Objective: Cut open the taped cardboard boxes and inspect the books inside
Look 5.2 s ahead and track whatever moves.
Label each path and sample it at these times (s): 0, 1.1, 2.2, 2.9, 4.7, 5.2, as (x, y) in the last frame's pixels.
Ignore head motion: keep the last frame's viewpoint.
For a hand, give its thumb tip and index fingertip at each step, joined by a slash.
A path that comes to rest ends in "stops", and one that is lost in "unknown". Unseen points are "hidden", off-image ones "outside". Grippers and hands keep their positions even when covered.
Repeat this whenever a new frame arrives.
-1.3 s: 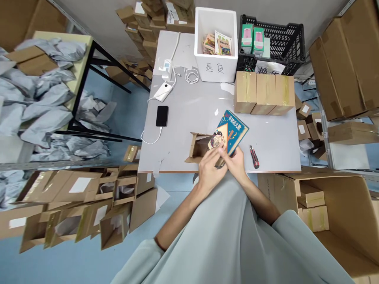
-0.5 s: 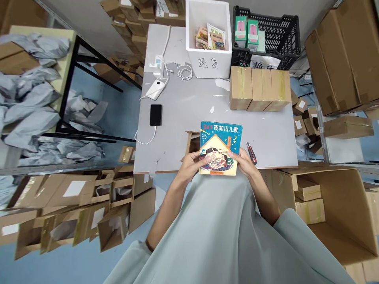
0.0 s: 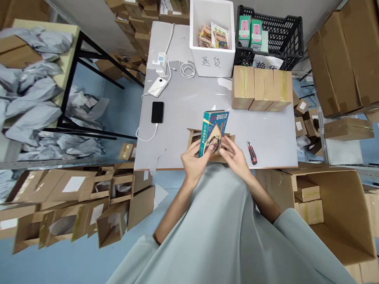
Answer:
blue illustrated children's book: (213, 133) (214, 158) (208, 140) (216, 141) (204, 22) (205, 29)
left hand: (214, 145)/(211, 142) (198, 154)/(200, 148) (171, 117)/(179, 138) (188, 137)/(194, 142) (196, 20)/(188, 14) (174, 127)/(175, 134)
right hand: (220, 149)/(222, 136) (208, 157)/(208, 148) (200, 136)/(200, 135) (188, 148)/(192, 146) (219, 28)/(221, 36) (238, 130)/(235, 134)

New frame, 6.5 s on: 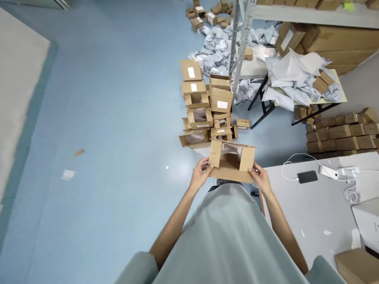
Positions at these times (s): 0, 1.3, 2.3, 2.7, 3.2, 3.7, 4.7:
opened empty cardboard box: (232, 161) (219, 124) (218, 138) stops
left hand: (213, 165)/(210, 159) (207, 109)/(205, 110) (223, 156)/(223, 151) (272, 227)/(261, 214) outside outside outside

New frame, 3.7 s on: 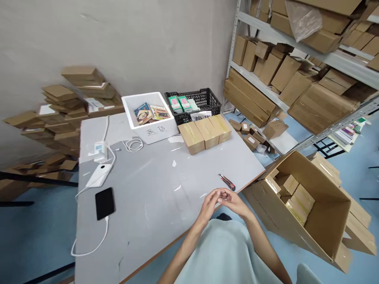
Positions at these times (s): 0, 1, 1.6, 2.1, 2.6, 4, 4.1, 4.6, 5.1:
taped cardboard box: (220, 128) (218, 126) (218, 127) (235, 145) hidden (191, 204) (190, 200) (192, 192) (191, 190)
left hand: (220, 191)/(225, 194) (220, 148)/(219, 144) (216, 160)/(215, 156) (208, 178)/(209, 173) (179, 210)/(183, 201) (181, 226)/(172, 216) (179, 222)/(171, 214) (175, 203)/(173, 204) (171, 215)/(173, 213)
right hand: (217, 201)/(214, 192) (217, 134)/(222, 129) (217, 136)/(222, 129) (234, 153)/(241, 146) unknown

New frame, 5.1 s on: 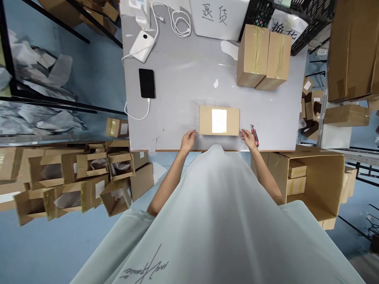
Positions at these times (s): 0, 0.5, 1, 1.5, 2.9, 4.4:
left hand: (196, 131)/(197, 130) (201, 134)/(201, 129) (198, 124)/(198, 125) (199, 120)/(198, 122) (200, 126)/(200, 124) (196, 123)/(195, 124)

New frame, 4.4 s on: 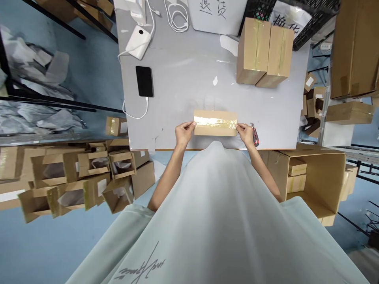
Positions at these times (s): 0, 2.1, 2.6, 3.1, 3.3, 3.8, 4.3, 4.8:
left hand: (195, 123)/(195, 123) (200, 122)/(199, 124) (198, 113)/(206, 121) (202, 120)/(205, 121) (199, 121)/(203, 123) (200, 109)/(207, 116) (199, 115)/(202, 114) (202, 127)/(202, 122)
right hand: (235, 124)/(234, 126) (235, 118)/(229, 125) (236, 115)/(226, 120) (229, 123)/(224, 124) (228, 123)/(225, 127) (230, 110)/(223, 115) unknown

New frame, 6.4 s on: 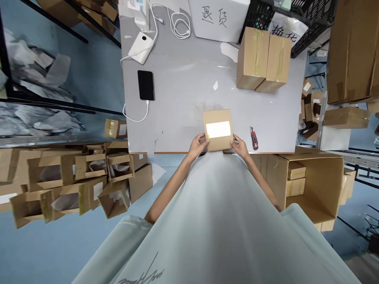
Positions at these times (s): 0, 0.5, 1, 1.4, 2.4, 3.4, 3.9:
taped cardboard box: (218, 129) (217, 129) (216, 123) (216, 124) (213, 123) (209, 125) (209, 125)
taped cardboard box: (253, 58) (253, 58) (253, 58) (253, 58) (253, 58) (254, 58) (262, 57)
taped cardboard box: (277, 62) (277, 62) (277, 62) (277, 62) (277, 62) (280, 61) (288, 58)
left hand: (208, 140)/(205, 133) (202, 116)/(202, 110) unknown
right hand: (228, 140)/(230, 134) (227, 143)/(228, 146) (226, 138)/(229, 131) (235, 125)/(235, 123) (236, 124)/(236, 123) (272, 86)/(273, 85) (276, 82)/(273, 83)

